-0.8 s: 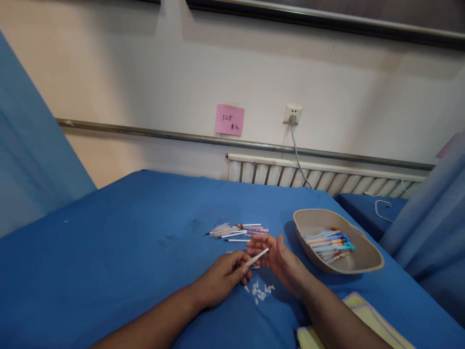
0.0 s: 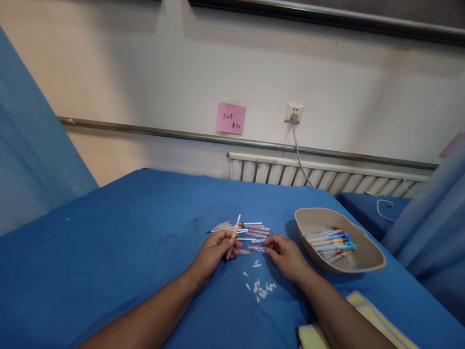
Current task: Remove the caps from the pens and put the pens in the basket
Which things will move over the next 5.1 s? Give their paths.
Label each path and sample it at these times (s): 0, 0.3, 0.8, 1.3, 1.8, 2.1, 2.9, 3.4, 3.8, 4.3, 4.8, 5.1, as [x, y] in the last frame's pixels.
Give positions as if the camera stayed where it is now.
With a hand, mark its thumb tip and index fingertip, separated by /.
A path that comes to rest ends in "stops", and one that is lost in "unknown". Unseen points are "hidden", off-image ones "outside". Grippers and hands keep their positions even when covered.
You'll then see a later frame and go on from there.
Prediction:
peach pen with white refill: [234, 237] [233, 237] [235, 237] [232, 235] [223, 229] [228, 231] [240, 244] [241, 247] stops
pink patterned pen cap: [256, 249] [257, 252] [258, 254] [261, 245] [260, 244] [261, 241] [269, 234] [270, 237] [271, 240] [267, 244] stops
left hand: [238, 238]/[238, 239] [238, 238]/[239, 241] [239, 240]/[238, 241] [236, 237]/[236, 238] [228, 231]/[228, 230] [231, 235]/[231, 234] [242, 251]/[245, 251] [242, 254]/[248, 253] [242, 255]/[249, 255] stops
right hand: [267, 249]/[264, 247] [267, 253]/[262, 249] [265, 256]/[262, 251] [266, 249]/[266, 252] [268, 244]/[267, 250] [270, 239]/[268, 242] [280, 230]/[277, 236] [279, 231]/[278, 239] [275, 234]/[275, 240] [266, 245]/[265, 245] stops

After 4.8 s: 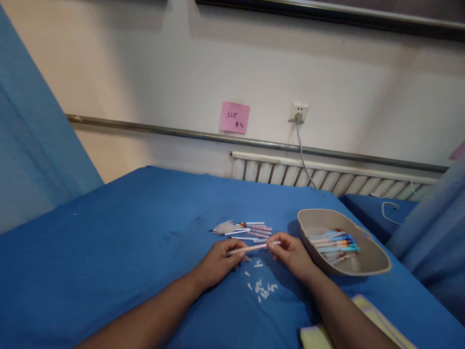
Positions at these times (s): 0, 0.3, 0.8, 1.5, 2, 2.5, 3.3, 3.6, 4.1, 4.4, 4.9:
peach pen with white refill: [246, 249] [242, 250] [223, 227] [232, 236] [236, 241] [237, 242] [239, 247] [240, 248] [241, 249] [241, 251] [241, 256]
pink patterned pen cap: [270, 244] [271, 243] [265, 247] [263, 261] [263, 261] [263, 261] [263, 261] [263, 261] [263, 261] [263, 261] hidden
light blue pen cap: hidden hidden hidden [266, 249] [267, 247] [266, 251] [266, 246] [266, 243] [266, 244] [262, 248] [257, 253]
left hand: [249, 254]/[253, 255] [247, 252]/[249, 256] [228, 227]/[229, 227] [239, 237]/[238, 238] [243, 243]/[243, 245] [243, 245]/[244, 247] [244, 248]/[247, 252] [243, 251]/[247, 253] [245, 253]/[248, 256] [244, 254]/[247, 258] [250, 259]/[254, 261]
right hand: [268, 245]/[268, 248] [270, 242]/[269, 244] [267, 246]/[268, 248] [271, 251]/[263, 246] [276, 243]/[271, 240] [272, 254]/[266, 251] [271, 248]/[263, 246] [271, 242]/[266, 242] [270, 243]/[265, 241] [267, 247]/[263, 245] [264, 251]/[261, 254]

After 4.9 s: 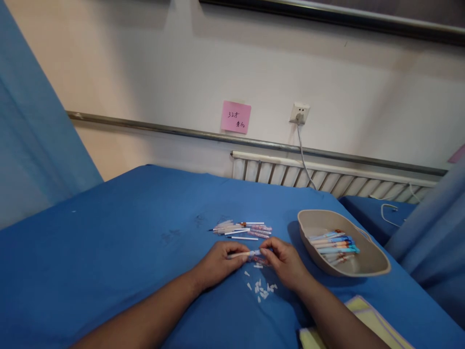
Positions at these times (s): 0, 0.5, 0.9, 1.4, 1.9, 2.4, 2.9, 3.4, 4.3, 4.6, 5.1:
peach pen with white refill: [240, 255] [240, 254] [239, 254] [241, 257] [240, 257] [241, 258] [240, 252] [243, 250] [246, 253] [246, 255] [237, 241]
light blue pen cap: [257, 253] [259, 253] [256, 254] [257, 256] [257, 257] [256, 258] [260, 251] [262, 251] [262, 250] [261, 252] [245, 232]
left hand: [250, 258]/[254, 261] [250, 259]/[249, 257] [247, 259]/[246, 261] [246, 261]/[246, 263] [247, 262]/[248, 263] [247, 262]/[248, 265] [246, 253]/[246, 250] [242, 238]/[243, 249] [248, 258]/[245, 257] [248, 260]/[247, 260] [244, 242]/[240, 247]
right hand: [264, 251]/[261, 254] [258, 257]/[256, 257] [255, 258]/[254, 252] [255, 259]/[256, 259] [256, 257]/[258, 262] [256, 257]/[259, 266] [258, 255]/[258, 257] [258, 253]/[259, 258] [254, 255]/[256, 250] [254, 256]/[254, 254] [270, 237]/[271, 248]

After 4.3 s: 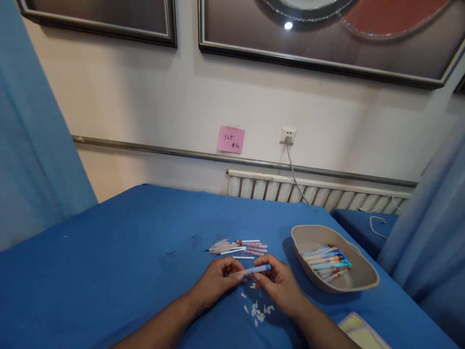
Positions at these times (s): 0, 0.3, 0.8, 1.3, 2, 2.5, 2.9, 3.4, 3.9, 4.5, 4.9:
peach pen with white refill: [245, 272] [245, 275] [236, 260] [223, 265] [212, 240] [222, 249] [219, 246] [220, 245] [220, 245] [232, 257] [234, 260]
light blue pen cap: [261, 269] [260, 271] [243, 250] [231, 241] [217, 232] [229, 241] [225, 237] [225, 237] [225, 237] [239, 251] [242, 257]
small brown pen end cap: [239, 242] [239, 242] [239, 242] [239, 242] [239, 242] [239, 242] [239, 242] [239, 242] [238, 243] [263, 252] [263, 250]
left hand: [247, 277]/[244, 277] [247, 280]/[247, 281] [243, 261]/[239, 266] [232, 250]/[231, 254] [218, 237]/[220, 242] [228, 246]/[230, 251] [224, 245]/[225, 250] [224, 243]/[224, 247] [223, 244]/[224, 247] [239, 259]/[239, 259] [240, 263]/[244, 261]
right hand: [252, 274]/[255, 269] [253, 275]/[253, 273] [268, 255]/[269, 266] [266, 288]/[267, 283] [267, 270]/[265, 271] [266, 266]/[266, 270] [265, 265]/[265, 272] [249, 248]/[245, 241] [239, 247]/[238, 246] [264, 253]/[265, 254] [265, 250]/[264, 251]

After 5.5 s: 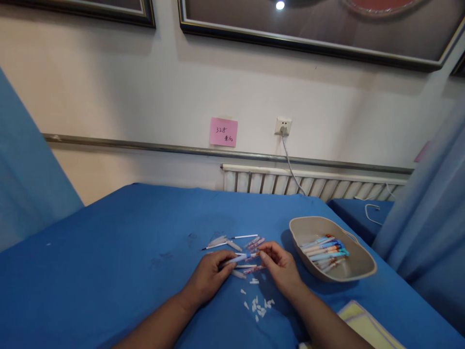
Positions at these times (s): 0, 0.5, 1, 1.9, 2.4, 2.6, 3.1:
left hand: [237, 263]/[243, 261] [237, 265]/[242, 264] [237, 266]/[242, 266] [241, 268]/[247, 273] stops
right hand: [260, 253]/[258, 251] [260, 256]/[257, 254] [258, 259]/[253, 258] [257, 255]/[258, 265] [267, 247]/[255, 252] [263, 249]/[257, 248] [261, 250]/[256, 254]

